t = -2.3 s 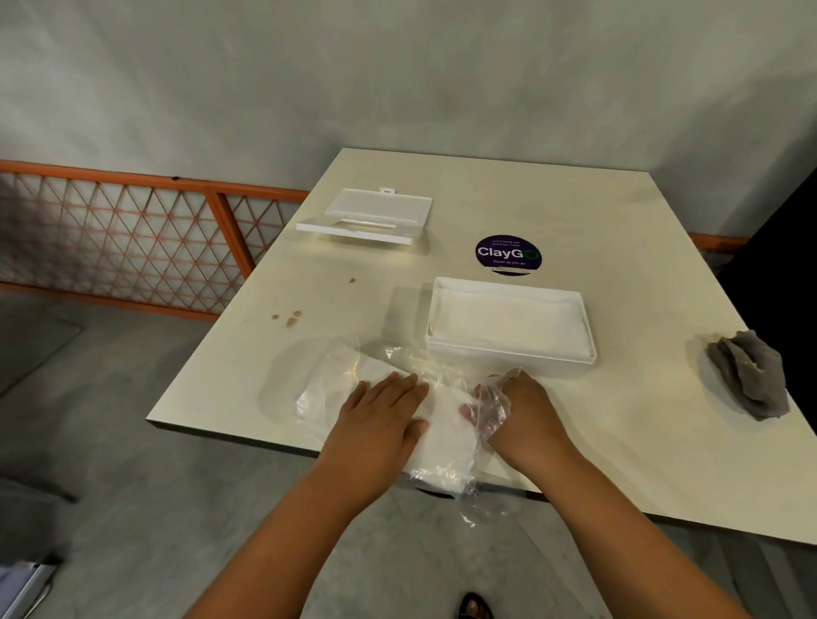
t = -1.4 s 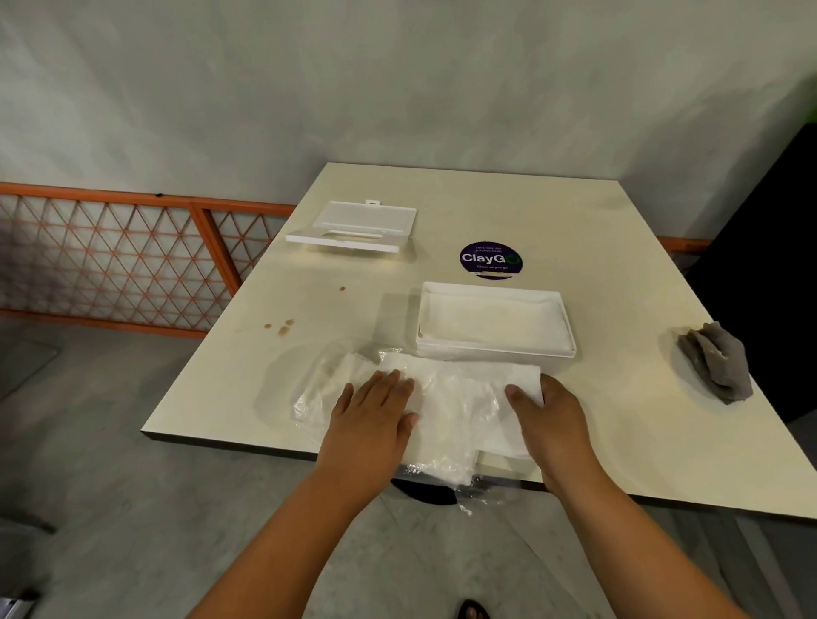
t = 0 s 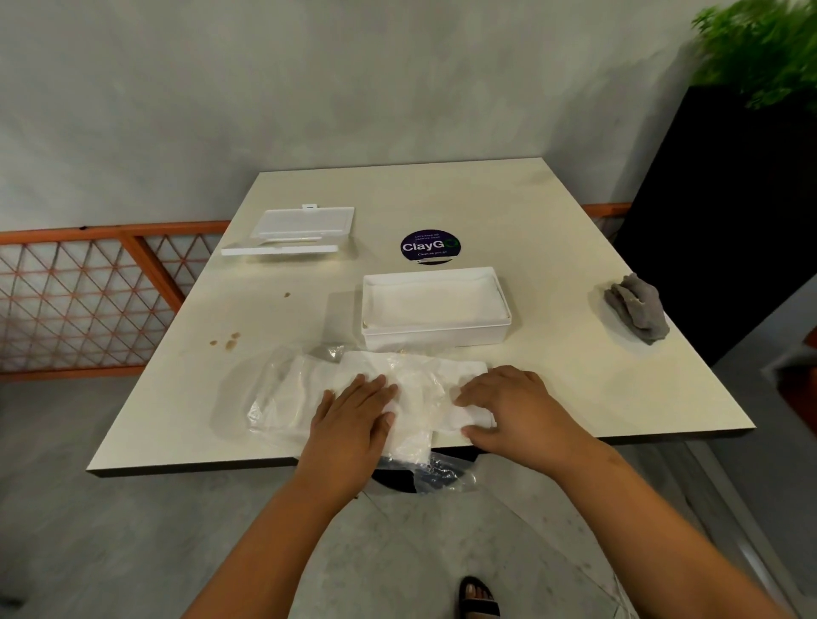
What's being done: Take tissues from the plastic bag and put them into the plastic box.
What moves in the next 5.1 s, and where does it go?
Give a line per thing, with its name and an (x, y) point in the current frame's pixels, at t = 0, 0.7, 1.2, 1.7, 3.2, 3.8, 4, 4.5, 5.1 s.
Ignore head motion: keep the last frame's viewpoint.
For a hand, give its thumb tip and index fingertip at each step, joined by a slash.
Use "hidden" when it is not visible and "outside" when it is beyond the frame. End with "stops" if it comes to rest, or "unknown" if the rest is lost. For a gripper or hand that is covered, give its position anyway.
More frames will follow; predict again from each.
clear plastic bag of tissues: (351, 408) (349, 404) (347, 402) (342, 405) (374, 361) stops
white folded tissues: (419, 389) (421, 386) (423, 385) (494, 363) (436, 299) (443, 299) (441, 299) (437, 304) (436, 306)
left hand: (387, 412)/(394, 381) (388, 410)/(394, 381) (388, 411)/(395, 381) (390, 404)/(390, 376) (376, 298)/(368, 287) (425, 284)/(418, 268) (432, 292)/(422, 279) (436, 313)/(426, 288) (422, 326)/(423, 290)
right hand: (461, 425)/(451, 393) (479, 388)/(485, 368) (468, 388)/(465, 388) (560, 355)/(550, 351) (499, 272)/(500, 261) (489, 287)/(483, 274) (488, 287)/(481, 282) (459, 314)/(454, 295) (477, 316)/(465, 299)

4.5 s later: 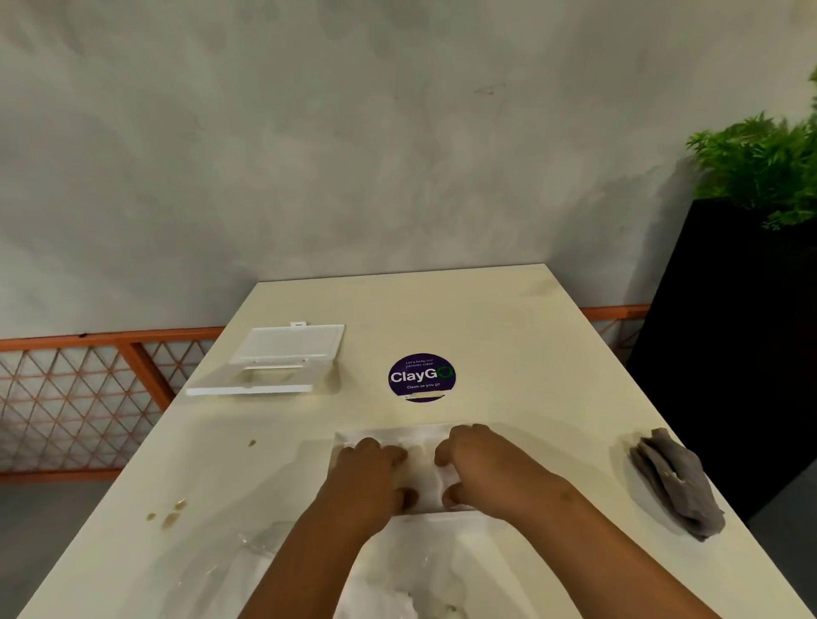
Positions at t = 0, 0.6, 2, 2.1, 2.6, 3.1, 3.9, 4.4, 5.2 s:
clear plastic bag of tissues: (325, 581) (325, 581) outside outside outside outside outside outside outside
white folded tissues: (421, 470) (419, 473) (397, 501) stops
white folded tissues: hidden hidden outside outside outside (363, 615) (402, 615) (433, 603) (534, 474)
left hand: (418, 488)/(409, 446) (400, 507)/(405, 449) outside/(323, 576) outside/(321, 572) outside/(324, 586) outside outside outside (457, 488)/(435, 457)
right hand: (445, 492)/(441, 460) (469, 494)/(455, 464) (419, 570)/(420, 582) (428, 565)/(435, 568) (411, 608)/(396, 592) (428, 596)/(423, 582) (471, 618)/(493, 577) (522, 595)/(516, 568) (584, 464)/(572, 470)

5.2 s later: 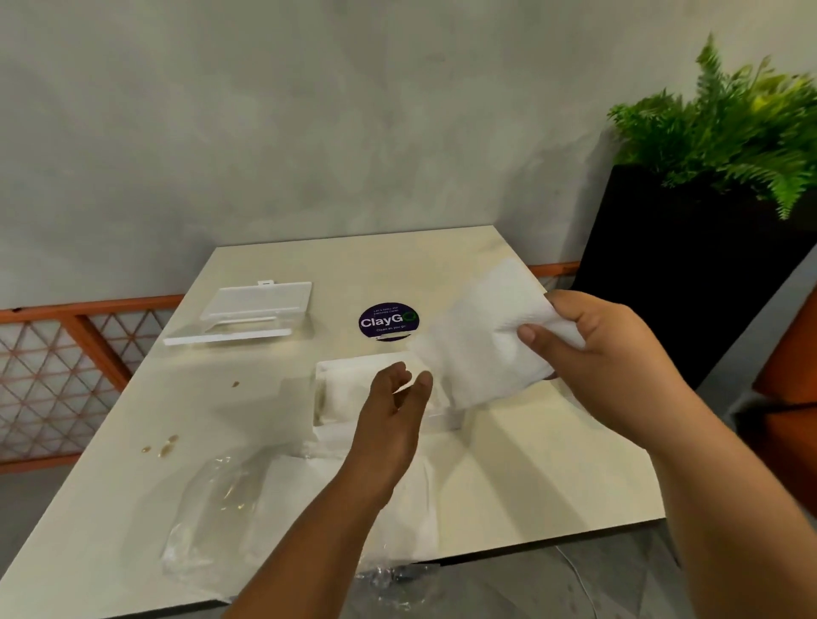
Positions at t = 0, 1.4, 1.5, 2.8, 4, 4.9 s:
clear plastic bag of tissues: (281, 517) (281, 517) (281, 517) (281, 517) (281, 517) (297, 520)
white folded tissues: (488, 338) (394, 386) stops
left hand: (430, 373)/(410, 362) (335, 390)/(318, 361) (333, 390)/(322, 358) (377, 406)/(372, 369) (334, 462)/(342, 447) (356, 495)/(354, 461)
right hand: (522, 326)/(514, 331) (451, 381)/(445, 353) (449, 379)/(443, 352) (427, 392)/(411, 360) (438, 445)/(432, 442) (436, 467)/(432, 457)

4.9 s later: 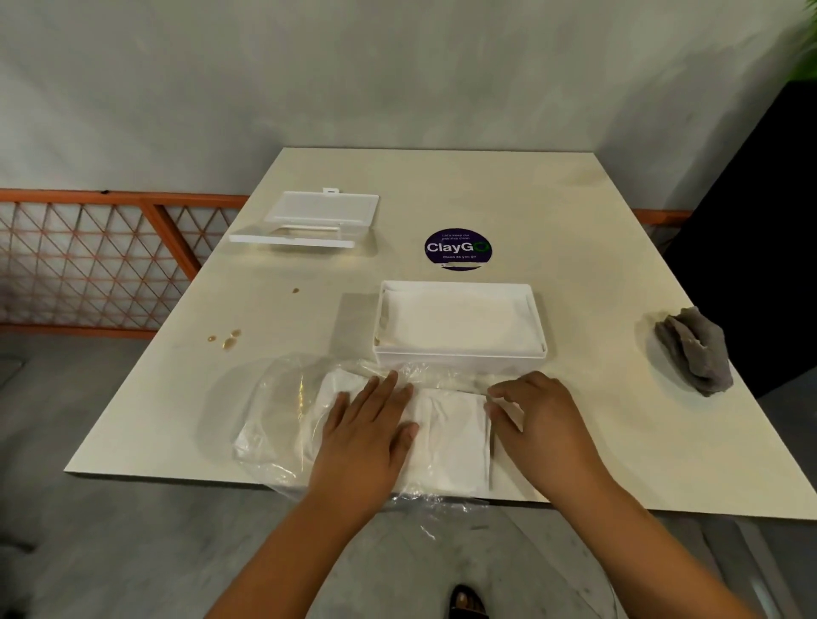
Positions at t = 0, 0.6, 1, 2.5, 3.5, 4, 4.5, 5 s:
white folded tissues: (415, 434) (416, 431) (439, 429) (472, 412) (627, 418) (548, 342) (477, 302) (466, 316)
left hand: (408, 421)/(408, 387) (407, 422)/(405, 388) (407, 424)/(402, 387) (458, 516)/(473, 476) (487, 457)/(487, 457) (462, 317)/(462, 315) (395, 282)/(392, 277) (387, 301)/(383, 275)
right hand: (495, 410)/(492, 399) (480, 405)/(479, 406) (488, 403)/(497, 391) (539, 414)/(535, 400) (731, 440)/(712, 429) (637, 353)/(619, 346) (541, 300)/(551, 293) (529, 307)/(539, 278)

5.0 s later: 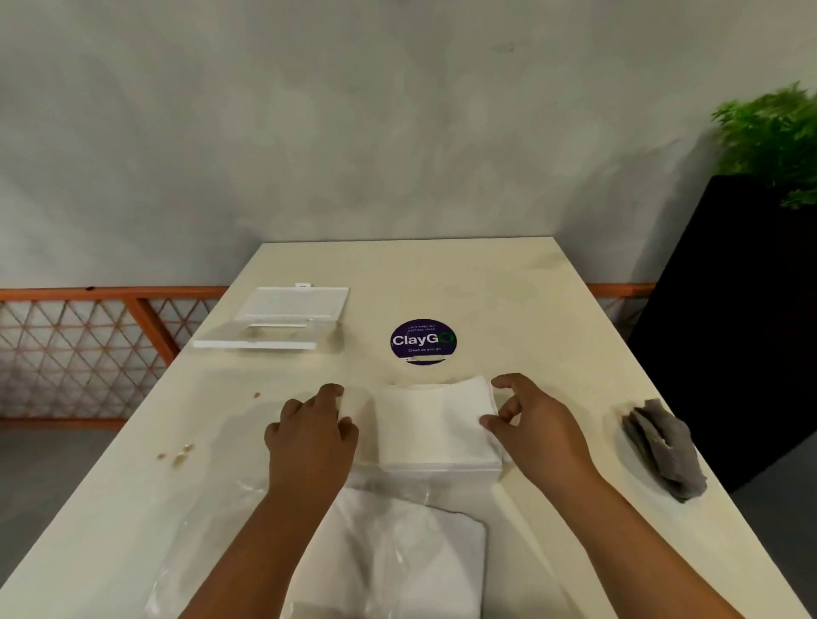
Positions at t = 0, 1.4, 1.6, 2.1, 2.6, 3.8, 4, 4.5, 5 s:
clear plastic bag of tissues: (304, 551) (304, 551) (304, 551) (304, 551) (304, 551) (296, 559) (298, 560) (290, 570) (296, 565)
white folded tissues: hidden hidden hidden hidden hidden (391, 570) (400, 561) (404, 549) (411, 550)
left hand: (340, 413)/(337, 383) (411, 455)/(416, 398) (407, 458)/(415, 402) (393, 458)/(412, 408) (372, 442)/(385, 419) (370, 554)/(381, 511) (367, 556)/(376, 514) outside/(387, 517) (402, 613)/(382, 524)
right hand: (484, 413)/(493, 381) (450, 452)/(427, 399) (449, 452)/(427, 409) (475, 453)/(446, 413) (462, 443)/(445, 435) (458, 521)/(460, 531) (453, 509)/(466, 514) (446, 531)/(442, 529) (462, 531)/(452, 525)

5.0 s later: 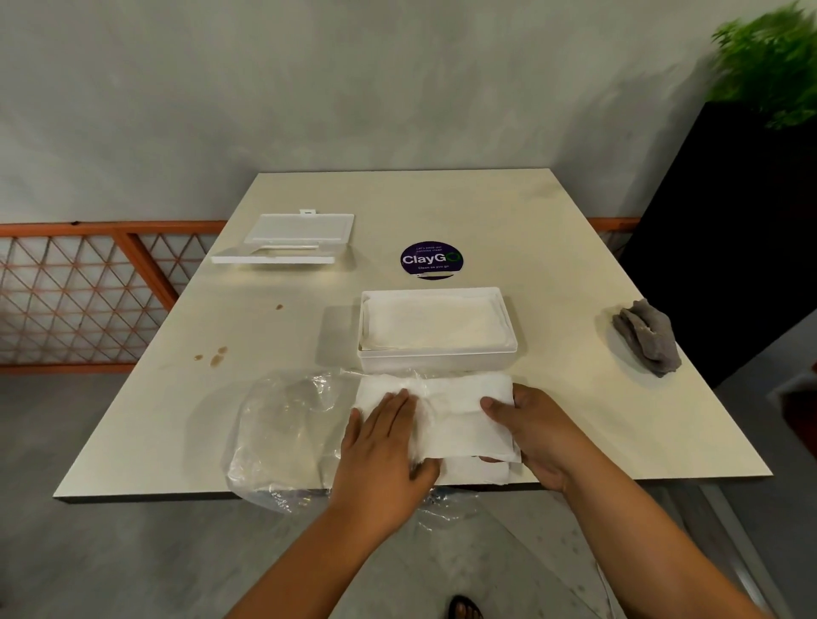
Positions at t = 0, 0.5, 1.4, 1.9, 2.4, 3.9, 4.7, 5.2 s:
white folded tissues: (438, 416) (448, 415) (445, 385) (440, 338) (442, 272) (434, 317) (438, 320) (441, 322)
left hand: (435, 457)/(412, 398) (448, 453)/(428, 396) (440, 376)/(450, 384) (431, 319)/(451, 336) (416, 240)/(441, 240) (369, 302)/(357, 265) (434, 322)/(430, 300) (411, 342)/(418, 306)
right hand: (481, 398)/(472, 396) (487, 391)/(479, 393) (455, 441)/(446, 415) (452, 442)/(442, 421) (508, 304)/(510, 288) (492, 310)/(502, 300) (448, 325)/(438, 294) (476, 336)/(457, 299)

